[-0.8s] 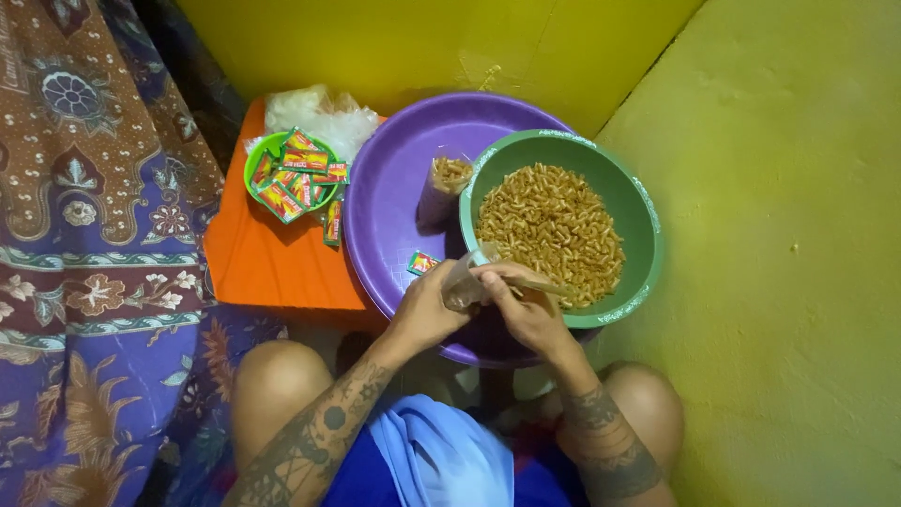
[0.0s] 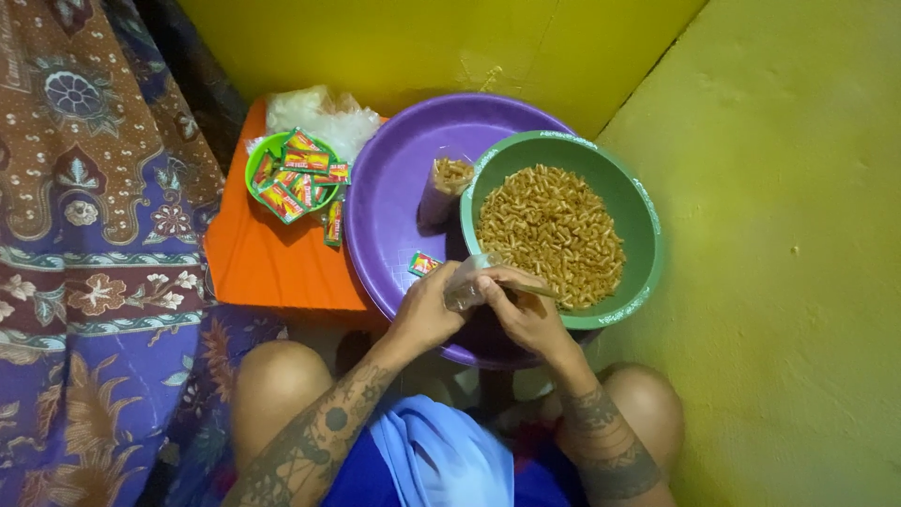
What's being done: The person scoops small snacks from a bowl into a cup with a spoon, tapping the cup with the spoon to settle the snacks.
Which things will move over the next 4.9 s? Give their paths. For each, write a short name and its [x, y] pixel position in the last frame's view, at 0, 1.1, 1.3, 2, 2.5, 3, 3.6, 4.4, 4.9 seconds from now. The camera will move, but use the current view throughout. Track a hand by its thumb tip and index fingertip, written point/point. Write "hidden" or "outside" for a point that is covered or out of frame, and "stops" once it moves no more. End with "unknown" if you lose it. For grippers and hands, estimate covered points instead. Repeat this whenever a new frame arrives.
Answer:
clear plastic cup-shaped pouch: [465, 283] [462, 283] [465, 278] [419, 239] [411, 206] [393, 181] [413, 199] [461, 245] [472, 269]
metal spoon: [518, 286] [517, 290] [537, 289] [573, 236] [571, 227] [578, 219] [583, 203] [592, 211] [566, 228]
left hand: [469, 311]/[470, 279] [460, 311]/[461, 276] [460, 307]/[461, 272] [445, 273]/[430, 235] [457, 237]/[423, 202] [447, 215]/[410, 188] [445, 233]/[417, 207] [472, 281]/[455, 256] [469, 304]/[458, 279]
right hand: [481, 281]/[471, 279] [478, 286]/[467, 282] [492, 274]/[477, 270] [592, 227]/[563, 220] [556, 225]/[554, 228] [570, 221]/[562, 219] [578, 203]/[571, 195] [584, 208]/[579, 195] [559, 222]/[553, 209]

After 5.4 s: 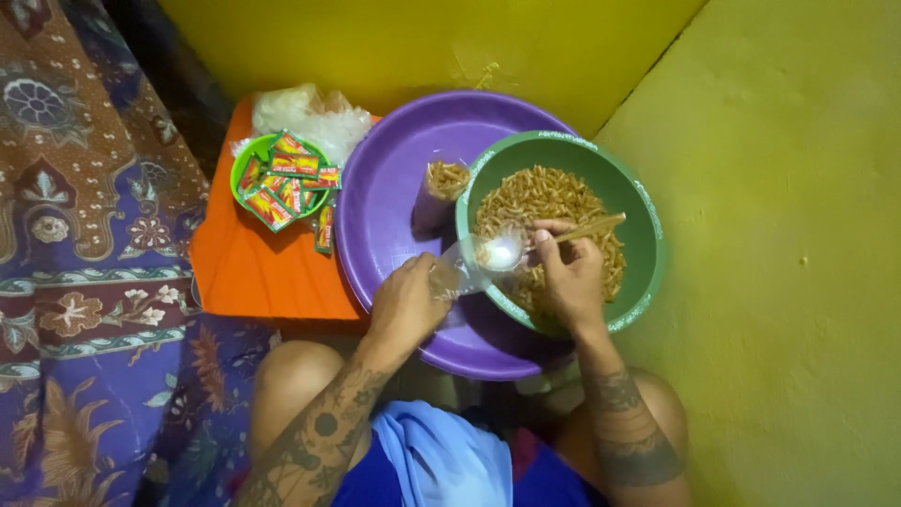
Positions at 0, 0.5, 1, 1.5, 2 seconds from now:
metal spoon: [555, 238] [514, 267] [513, 272] [510, 285] [508, 282]
right hand: [544, 235]/[537, 223] [482, 272]/[480, 267] [480, 276]/[473, 270] [472, 278]/[461, 272] [474, 278]/[466, 274]

